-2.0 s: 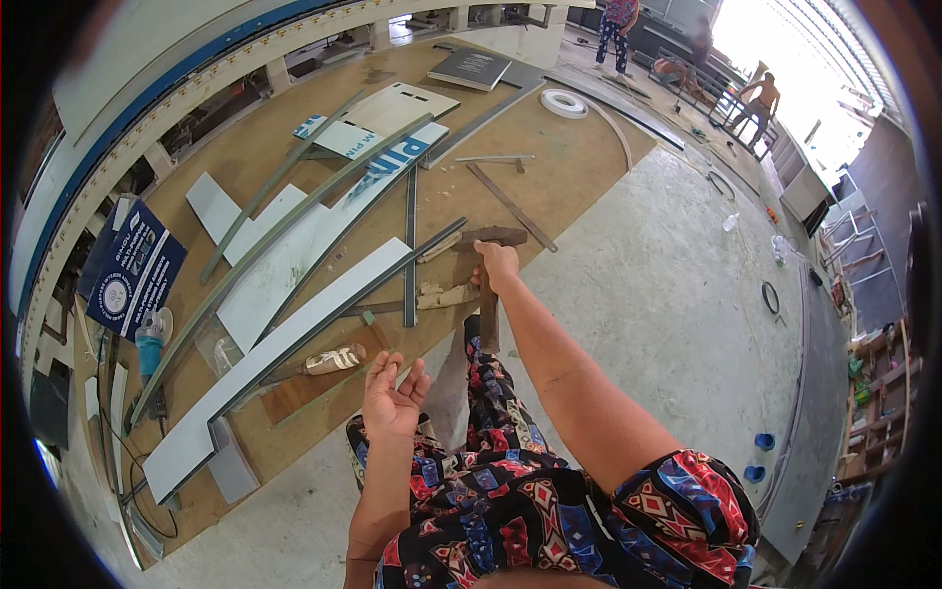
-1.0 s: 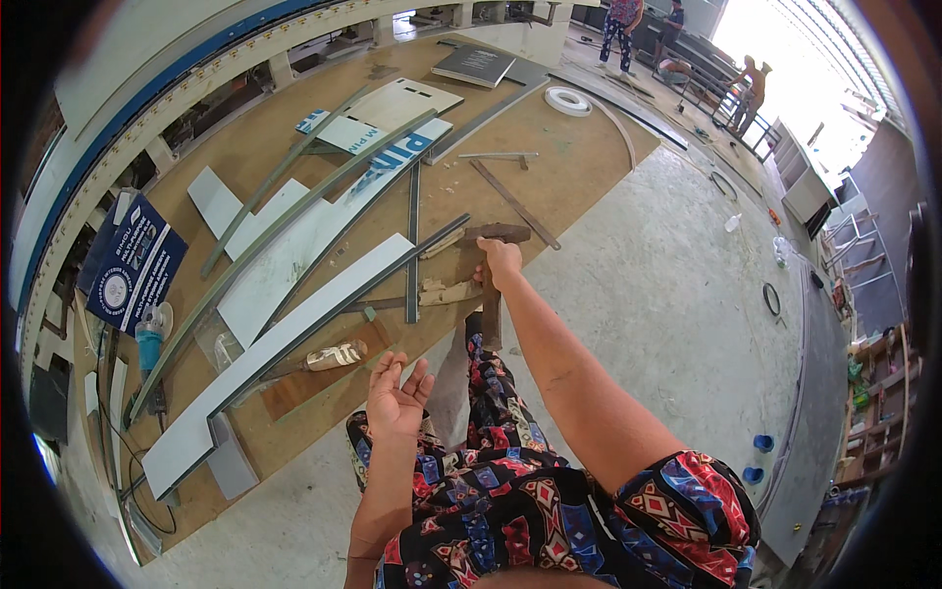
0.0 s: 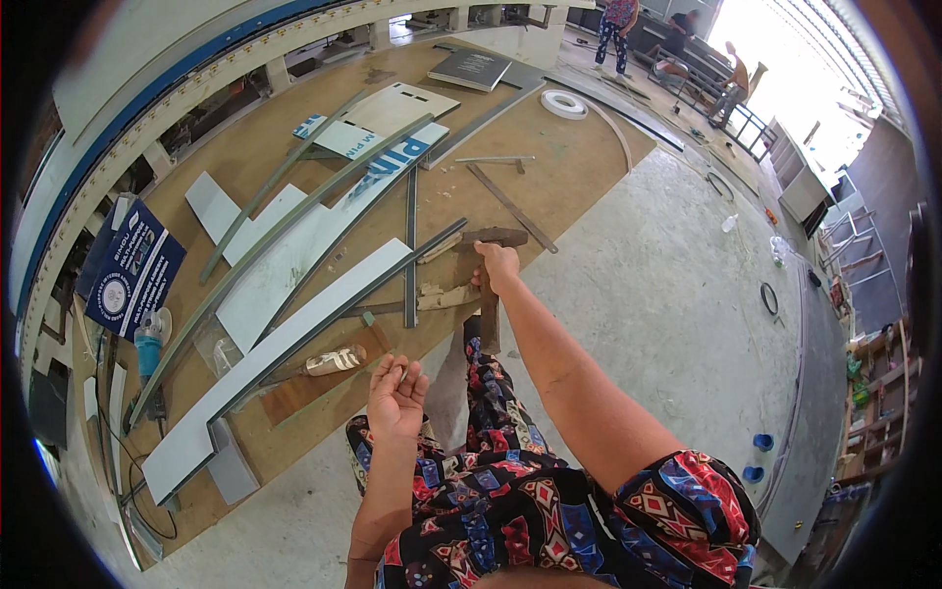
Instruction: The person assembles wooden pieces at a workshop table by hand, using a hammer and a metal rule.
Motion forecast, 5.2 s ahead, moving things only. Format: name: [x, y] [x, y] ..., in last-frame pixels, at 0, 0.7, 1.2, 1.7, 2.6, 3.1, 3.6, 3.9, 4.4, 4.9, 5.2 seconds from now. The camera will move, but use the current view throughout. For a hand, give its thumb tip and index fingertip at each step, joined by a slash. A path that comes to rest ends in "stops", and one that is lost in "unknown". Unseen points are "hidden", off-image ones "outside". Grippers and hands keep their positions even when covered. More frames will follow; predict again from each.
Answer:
hammer with wooden handle: [489, 278] [489, 279] [490, 278] [490, 277] [496, 275] [516, 271] [505, 267] [498, 273] [490, 278] stops
left hand: [395, 369]/[388, 358] [396, 371]/[390, 359] [400, 377]/[393, 363] [401, 377]/[395, 364] [555, 481]/[580, 443] [719, 476]/[745, 439] [679, 462]/[700, 443] [577, 534]/[619, 514] [293, 362]/[329, 365] [286, 343]/[313, 360] [293, 338]/[315, 358]
right hand: [477, 241]/[482, 252] [478, 242]/[482, 253] [479, 241]/[483, 253] [478, 241]/[482, 252] [484, 238]/[488, 247] [494, 234]/[496, 238] [490, 233]/[491, 239] [485, 236]/[487, 242] stops

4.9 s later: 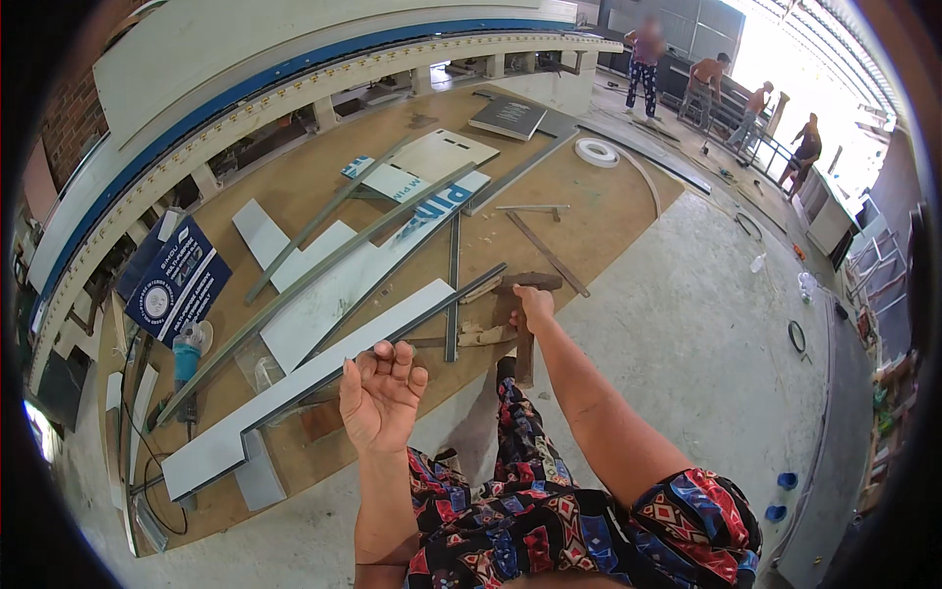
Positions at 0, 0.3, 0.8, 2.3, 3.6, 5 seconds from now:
left hand: [341, 362]/[364, 380] [347, 359]/[366, 378] [338, 393]/[368, 396] [289, 427]/[305, 415] [396, 380]/[371, 359] [387, 404]/[353, 384]

